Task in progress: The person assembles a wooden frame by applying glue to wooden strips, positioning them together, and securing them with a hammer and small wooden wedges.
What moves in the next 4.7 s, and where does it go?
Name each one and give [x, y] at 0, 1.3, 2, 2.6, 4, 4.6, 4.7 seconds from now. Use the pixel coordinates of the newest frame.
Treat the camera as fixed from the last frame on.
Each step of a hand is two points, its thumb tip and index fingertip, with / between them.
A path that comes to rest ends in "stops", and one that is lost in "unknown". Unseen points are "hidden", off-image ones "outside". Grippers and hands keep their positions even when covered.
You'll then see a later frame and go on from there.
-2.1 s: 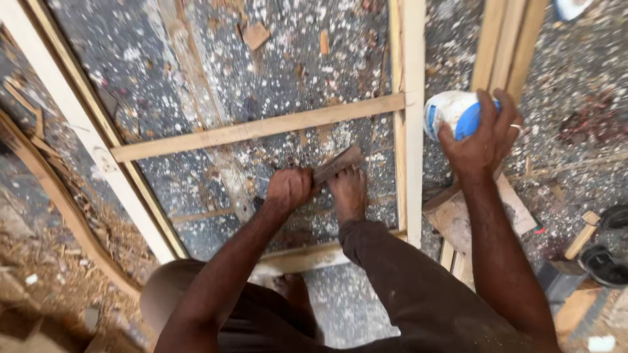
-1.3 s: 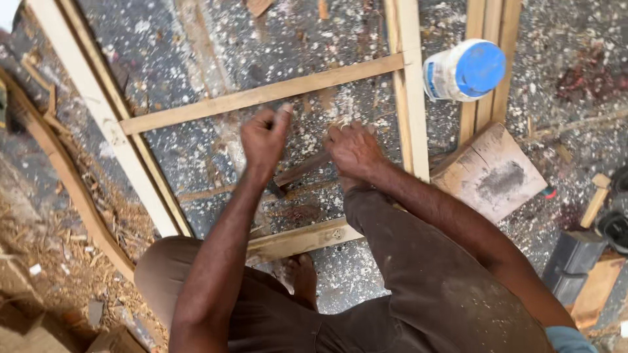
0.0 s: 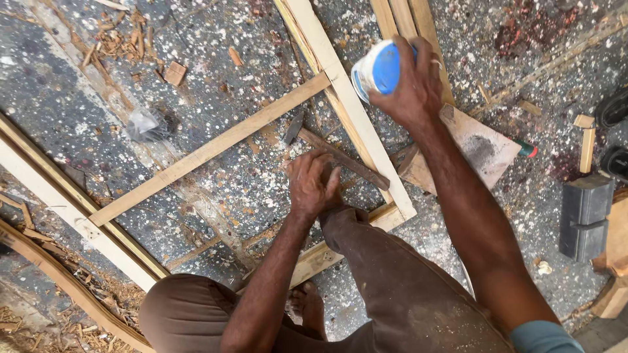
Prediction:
white glue jar: [374, 74] [327, 217] [315, 217] [238, 209] [239, 220] [245, 217] [248, 217]
blue jar lid: [390, 68] [341, 212] [344, 229] [250, 171] stops
left hand: [339, 168]/[329, 155] [326, 248]/[311, 184] [325, 257]/[302, 196] [260, 240]/[223, 192] [249, 250]/[235, 198] [251, 242]/[242, 194] [252, 240]/[244, 192]
right hand: [375, 100]/[401, 36] [316, 187]/[335, 189] [334, 201]/[357, 198] [304, 178]/[306, 173] [275, 216]/[283, 197] [282, 219]/[284, 200] [283, 221]/[282, 200]

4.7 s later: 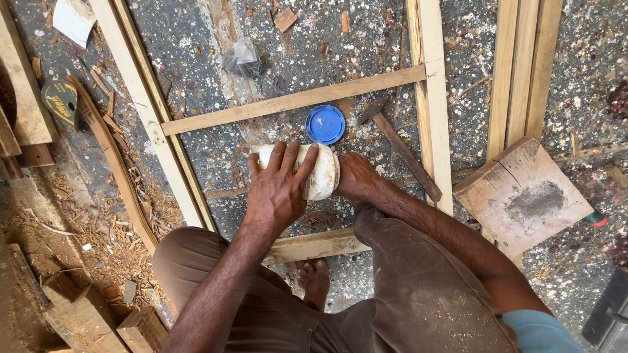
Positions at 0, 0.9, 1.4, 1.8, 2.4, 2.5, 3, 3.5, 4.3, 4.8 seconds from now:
white glue jar: [301, 172] [300, 175] [301, 176] [299, 175] [289, 180] [287, 182] [286, 182] [294, 150] [301, 133] [301, 133]
left hand: [299, 194]/[313, 145] [297, 197]/[311, 147] [297, 200]/[311, 147] [299, 197]/[308, 146] [294, 197]/[301, 149] [293, 197]/[300, 149] [298, 202]/[300, 151] [302, 177]/[271, 127] [262, 99]/[255, 82] [305, 107]/[298, 79]
right hand: [327, 191]/[332, 171] [326, 193]/[331, 173] [327, 193]/[329, 176] [325, 190]/[329, 174] [320, 193]/[325, 174] [319, 192]/[323, 174] [326, 187]/[329, 175] [342, 162]/[325, 152] [426, 143]/[421, 129] [442, 149]/[440, 136]

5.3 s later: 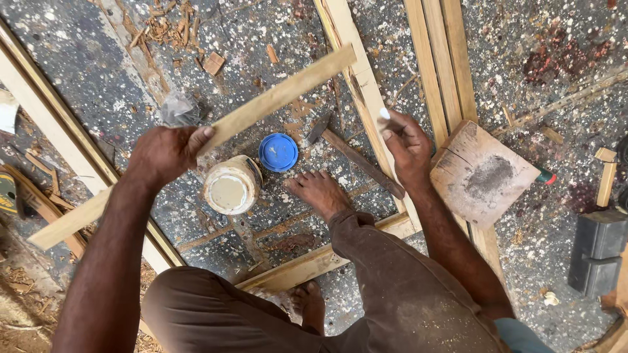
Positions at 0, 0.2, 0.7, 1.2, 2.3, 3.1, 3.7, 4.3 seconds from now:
short wooden strip: [201, 143] [188, 174] [180, 160] [192, 167] [208, 155] [208, 151] stops
left hand: [208, 133]/[202, 140] [213, 158]/[201, 164] [210, 143]/[196, 161] [228, 146]/[217, 156] [257, 129]/[238, 149] stops
right hand: [386, 130]/[388, 109] [387, 115]/[378, 85] [389, 122]/[380, 94] [387, 111]/[371, 82] [397, 118]/[387, 87] [394, 109]/[374, 90] [390, 102]/[371, 85] [392, 99]/[372, 84]

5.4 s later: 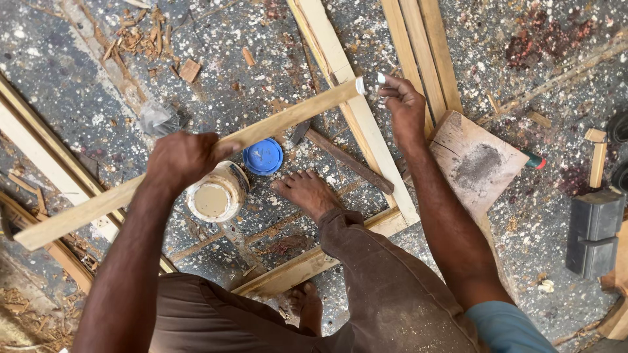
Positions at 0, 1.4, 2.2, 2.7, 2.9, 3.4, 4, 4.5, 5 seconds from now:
short wooden strip: [198, 159] [229, 170] [232, 172] [232, 172] [233, 176] [228, 170] [222, 167] [222, 170] [195, 159]
left hand: [233, 147]/[206, 164] [196, 192]/[190, 178] [200, 195]/[192, 180] [202, 195]/[194, 180] [202, 196]/[195, 181] [200, 195]/[191, 181] [204, 204]/[197, 201] [204, 208]/[198, 218] [181, 202]/[178, 203]
right hand: [386, 102]/[383, 76] [379, 128]/[366, 100] [380, 109]/[357, 83] [376, 121]/[363, 109] [374, 120]/[358, 103] [367, 125]/[370, 102] [356, 95]/[342, 73] [361, 83]/[329, 74] [357, 89]/[338, 73]

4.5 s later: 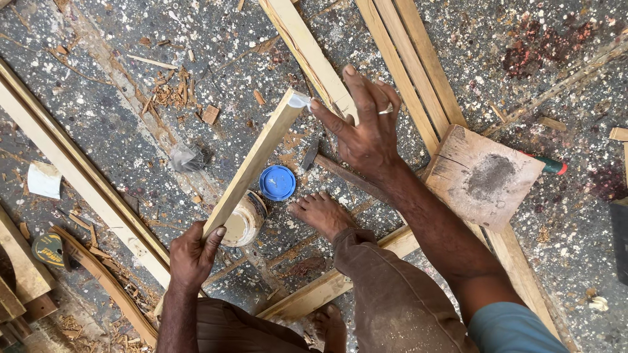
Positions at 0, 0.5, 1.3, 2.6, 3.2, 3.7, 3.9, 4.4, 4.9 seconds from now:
short wooden strip: [233, 194] [208, 186] [101, 270] [95, 283] [99, 284] [101, 286] [101, 283] [103, 282] [107, 276]
left hand: [218, 230]/[213, 240] [196, 227]/[194, 228] [32, 297]/[51, 275] [47, 301]/[58, 288] [46, 302]/[63, 290] [44, 303]/[67, 291] [46, 302]/[66, 290] [45, 300]/[67, 287] [53, 296]/[67, 285]
right hand: [349, 104]/[313, 101] [346, 109]/[324, 97] [293, 195]/[254, 182] [277, 168]/[245, 175] [279, 182]/[253, 192] [286, 165]/[252, 171] [284, 169]/[255, 172] [283, 177]/[253, 186] [295, 191]/[269, 183]

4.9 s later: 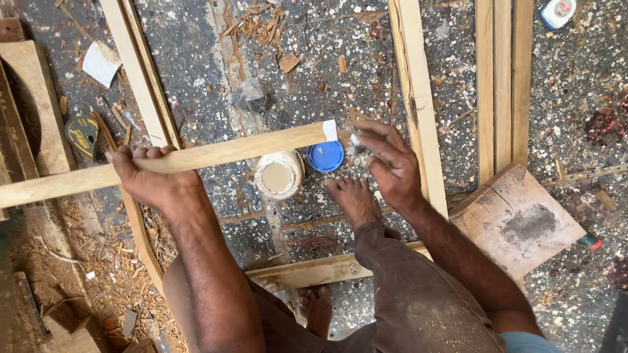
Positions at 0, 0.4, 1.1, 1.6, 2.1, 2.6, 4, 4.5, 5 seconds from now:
short wooden strip: [162, 164] [192, 168] [197, 166] [193, 170] [131, 183] [100, 248] [89, 274] [79, 286] [78, 295]
left hand: [111, 158]/[128, 154] [134, 167]/[148, 164] [137, 166]/[149, 163] [133, 171]/[149, 167] [44, 198]/[69, 186] [23, 268]/[48, 252] [37, 297]/[33, 277] [25, 310]/[26, 300] [23, 318]/[27, 309]
right hand: [369, 160]/[359, 139] [350, 177]/[358, 131] [346, 174]/[343, 135] [337, 170]/[342, 138] [334, 169]/[311, 157] [303, 182]/[305, 174] [231, 227]/[183, 215] [201, 259]/[128, 249] [215, 222]/[164, 243]

